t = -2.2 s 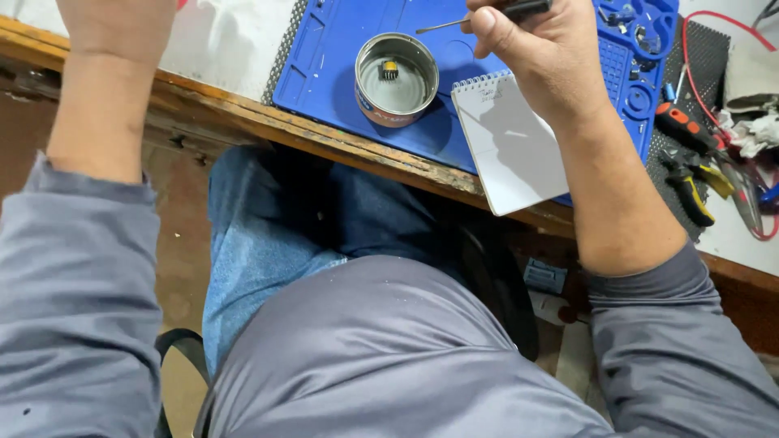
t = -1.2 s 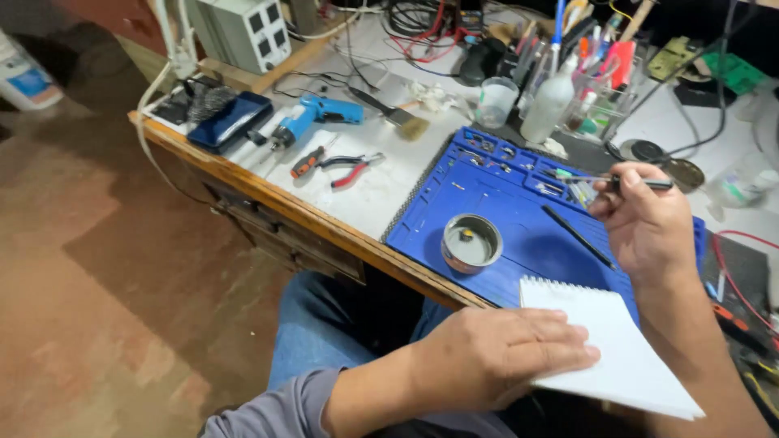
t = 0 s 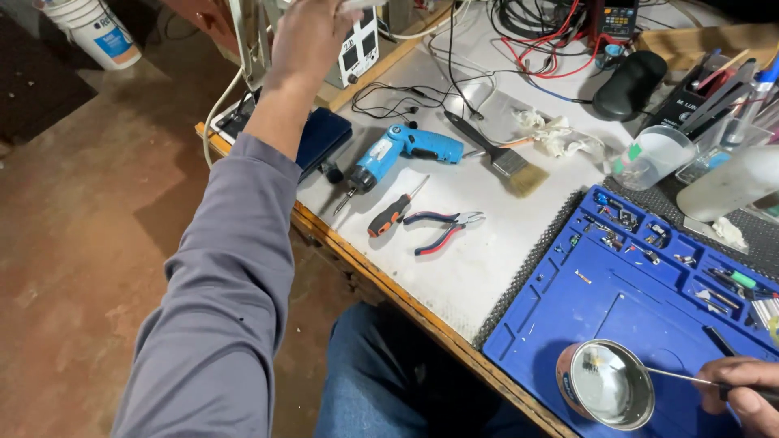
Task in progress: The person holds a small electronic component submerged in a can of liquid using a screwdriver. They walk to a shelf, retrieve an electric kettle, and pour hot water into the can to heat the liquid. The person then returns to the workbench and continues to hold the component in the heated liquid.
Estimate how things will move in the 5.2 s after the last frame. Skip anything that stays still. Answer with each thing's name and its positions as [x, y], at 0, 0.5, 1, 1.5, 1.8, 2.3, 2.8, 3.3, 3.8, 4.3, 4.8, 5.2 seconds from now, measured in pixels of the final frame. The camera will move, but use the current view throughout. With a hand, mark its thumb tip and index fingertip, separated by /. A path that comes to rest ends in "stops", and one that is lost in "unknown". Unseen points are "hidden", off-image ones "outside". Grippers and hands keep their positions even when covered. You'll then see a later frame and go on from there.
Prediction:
thin black-handled screwdriver: [724, 387] [722, 397] [699, 393] [677, 414] [667, 411] [664, 389] [666, 393] [664, 406] [659, 405] [701, 413] [704, 427] [700, 428]
right hand: [745, 397]/[732, 374] [713, 401]/[703, 382] [692, 393]/[689, 379] [651, 410]/[657, 397] [650, 407]/[656, 394] [643, 400]/[652, 389] [645, 392]/[650, 379] [643, 406]/[656, 397] [637, 410]/[644, 393] [676, 405]/[680, 402] [680, 420]/[686, 417] [674, 421]/[685, 418]

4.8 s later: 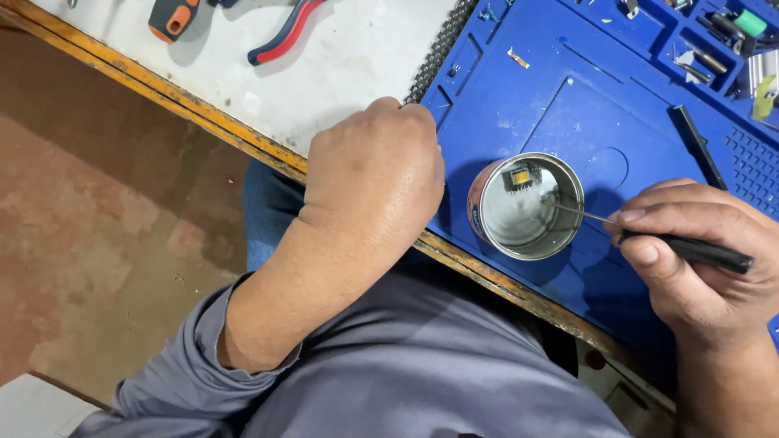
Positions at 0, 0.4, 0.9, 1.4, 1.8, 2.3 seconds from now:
thin black-handled screwdriver: [657, 238] [652, 240] [640, 234] [635, 231] stops
left hand: [431, 152]/[411, 151] [430, 141]/[419, 146] [441, 146]/[422, 143] [429, 127]/[413, 135] [432, 114]/[432, 108] [437, 163]/[416, 161]
right hand: [628, 233]/[637, 225] [620, 237]/[635, 227] [605, 230]/[622, 225] [601, 230]/[619, 224] stops

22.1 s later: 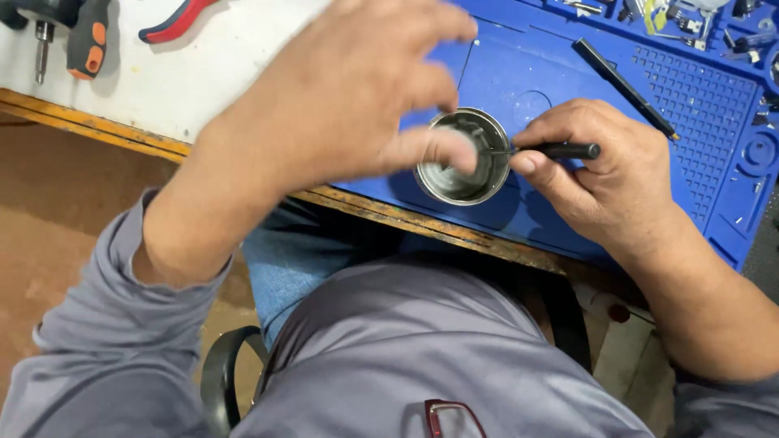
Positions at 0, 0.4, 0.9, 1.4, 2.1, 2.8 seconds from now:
thin black-handled screwdriver: [542, 151] [529, 154] [531, 151] [541, 153] [535, 145] [528, 168]
small black and yellow electronic component: hidden [445, 161] [448, 157] [453, 152] [459, 154] [461, 166]
left hand: [471, 142]/[431, 91] [448, 228]/[421, 147] [450, 235]/[433, 144] [439, 203]/[426, 134] [433, 188]/[425, 138] [431, 184]/[423, 136]
right hand: [509, 150]/[525, 140] [497, 156]/[516, 147] [501, 156]/[516, 143] [517, 174]/[517, 148] [529, 169]/[528, 141] [529, 182]/[524, 170]

